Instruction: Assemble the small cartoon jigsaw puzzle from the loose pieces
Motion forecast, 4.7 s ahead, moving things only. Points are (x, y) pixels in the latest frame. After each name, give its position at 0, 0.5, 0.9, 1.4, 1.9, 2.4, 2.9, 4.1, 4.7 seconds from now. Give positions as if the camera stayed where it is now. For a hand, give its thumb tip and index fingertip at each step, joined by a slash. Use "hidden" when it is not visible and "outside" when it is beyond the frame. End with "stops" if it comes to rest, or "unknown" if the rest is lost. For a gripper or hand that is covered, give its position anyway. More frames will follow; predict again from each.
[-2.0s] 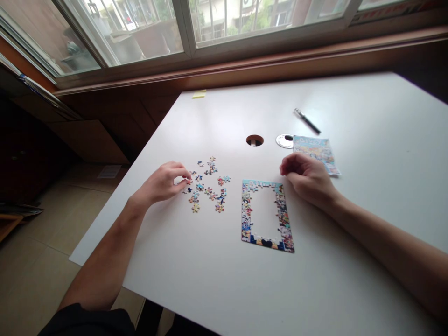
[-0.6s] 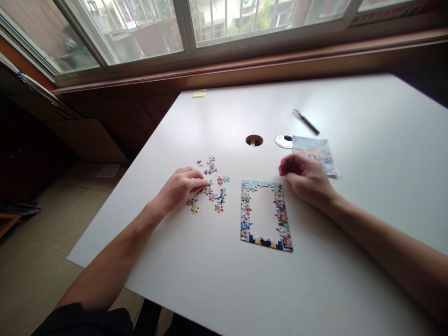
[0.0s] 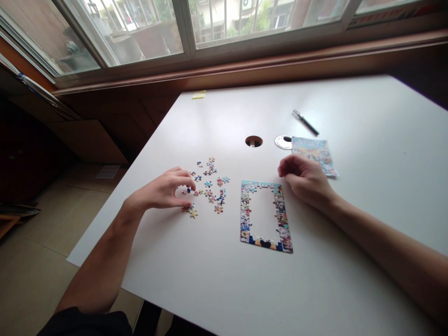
light blue jigsaw piece: hidden hidden hidden hidden hidden (174, 187) (173, 187) (202, 179) (267, 177)
left hand: (190, 202)/(195, 194) (193, 204)/(197, 202) (193, 197)/(199, 197) (190, 200)/(189, 199) (189, 201)/(190, 200) (184, 191)/(189, 190) (176, 190)/(175, 188) (199, 181)/(197, 181) (263, 179)/(264, 170)
right hand: (287, 177)/(282, 172) (288, 179)/(282, 172) (288, 179)/(282, 172) (287, 179)/(282, 173) (288, 178)/(282, 172) (285, 177)/(282, 173) (287, 177)/(282, 172) (285, 177)/(277, 172) (270, 181)/(270, 180)

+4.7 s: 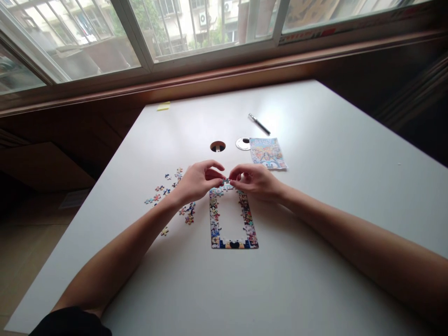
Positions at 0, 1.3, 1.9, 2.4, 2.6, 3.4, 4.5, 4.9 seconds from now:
light blue jigsaw piece: (227, 180) (221, 190) (222, 191) stops
left hand: (224, 183)/(225, 173) (217, 190)/(223, 191) (219, 192)/(223, 193) (221, 193)/(225, 196) (221, 194)/(225, 197) (218, 214)/(219, 195) (215, 220)/(219, 198) (216, 221)/(219, 198)
right hand: (231, 183)/(232, 182) (235, 191)/(234, 192) (235, 192)/(234, 193) (234, 191)/(234, 192) (234, 191)/(235, 192) (239, 190)/(237, 186) (241, 193)/(239, 189) (242, 194)/(241, 189)

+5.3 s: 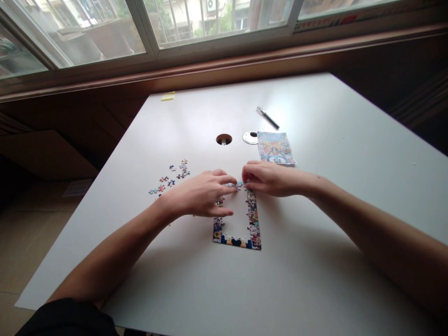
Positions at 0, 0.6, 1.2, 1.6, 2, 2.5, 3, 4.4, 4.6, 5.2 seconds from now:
left hand: (233, 214)/(238, 196) (237, 211)/(236, 199) (235, 210)/(236, 199) (231, 197)/(237, 195) (220, 181)/(221, 184) (219, 181)/(220, 184) (217, 182)/(218, 184) (231, 190)/(235, 192) (232, 190)/(235, 193) (235, 192)/(242, 191)

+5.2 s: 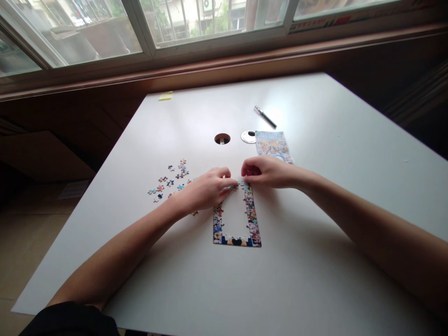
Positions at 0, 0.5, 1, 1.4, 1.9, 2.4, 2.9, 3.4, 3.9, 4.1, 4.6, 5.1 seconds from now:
left hand: (234, 190)/(240, 190) (234, 190)/(239, 190) (233, 189)/(238, 190) (233, 189)/(238, 189) (232, 189)/(237, 189) (232, 189)/(238, 189) (232, 190)/(239, 189) (232, 189)/(239, 189) (232, 189)/(239, 189) (232, 190)/(238, 189) (217, 186)/(221, 184) (167, 188)/(170, 190)
right hand: (246, 179)/(246, 178) (246, 182)/(245, 182) (246, 182)/(244, 184) (247, 182)/(245, 183) (247, 181)/(243, 181) (246, 180)/(243, 179) (245, 182)/(243, 180) (244, 182)/(243, 179) (247, 182)/(243, 181) (247, 181)/(243, 181) (248, 180)/(244, 177) (264, 190)/(259, 188)

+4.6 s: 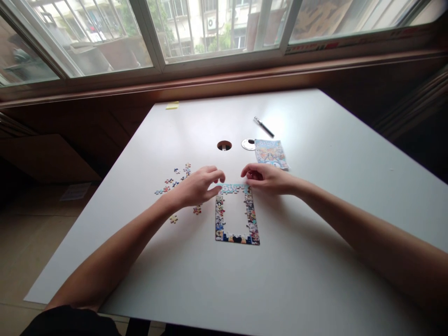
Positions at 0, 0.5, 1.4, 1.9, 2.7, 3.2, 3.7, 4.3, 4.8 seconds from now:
blue-green jigsaw piece: (158, 192) (158, 192) (159, 193) (186, 193) (158, 192) stops
teal multicolored jigsaw piece: hidden (166, 212) (166, 212) (166, 212) (166, 212) (166, 212) (170, 209) (174, 206) (241, 187)
left hand: (220, 188)/(224, 187) (174, 189)/(176, 191) (157, 195)/(157, 195) (185, 199)/(190, 188) (157, 192)/(158, 193) (163, 196)/(167, 197) (175, 206)/(173, 206) (177, 207)/(176, 210) (243, 191)/(245, 184)
right hand: (248, 184)/(244, 181) (263, 193)/(258, 192) (263, 194)/(260, 191) (264, 194)/(261, 192) (263, 194)/(261, 191) (263, 193)/(261, 191) (263, 194)/(261, 191) (264, 194)/(261, 192) (248, 187)/(246, 184)

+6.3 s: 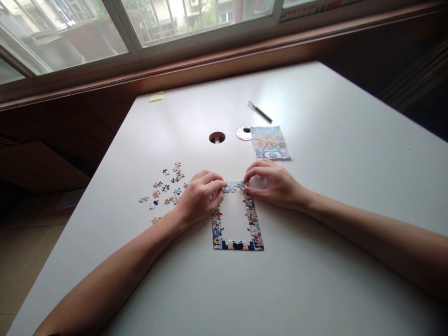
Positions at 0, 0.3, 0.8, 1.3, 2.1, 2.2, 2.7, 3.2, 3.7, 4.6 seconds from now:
left hand: (221, 189)/(228, 190) (222, 186)/(229, 186) (239, 195)/(238, 193) (240, 196)/(241, 189) (229, 187)/(229, 181) (223, 186)/(227, 181) (221, 188)/(228, 185) (225, 189)/(231, 187) (242, 198)/(242, 188) (230, 189)/(233, 179)
right hand: (244, 189)/(246, 185) (245, 188)/(243, 183) (245, 193)/(245, 191) (245, 194)/(245, 192) (250, 183)/(250, 184) (250, 181)/(250, 183) (250, 183)/(244, 179) (250, 183)/(248, 183) (244, 200)/(244, 188) (250, 182)/(249, 177)

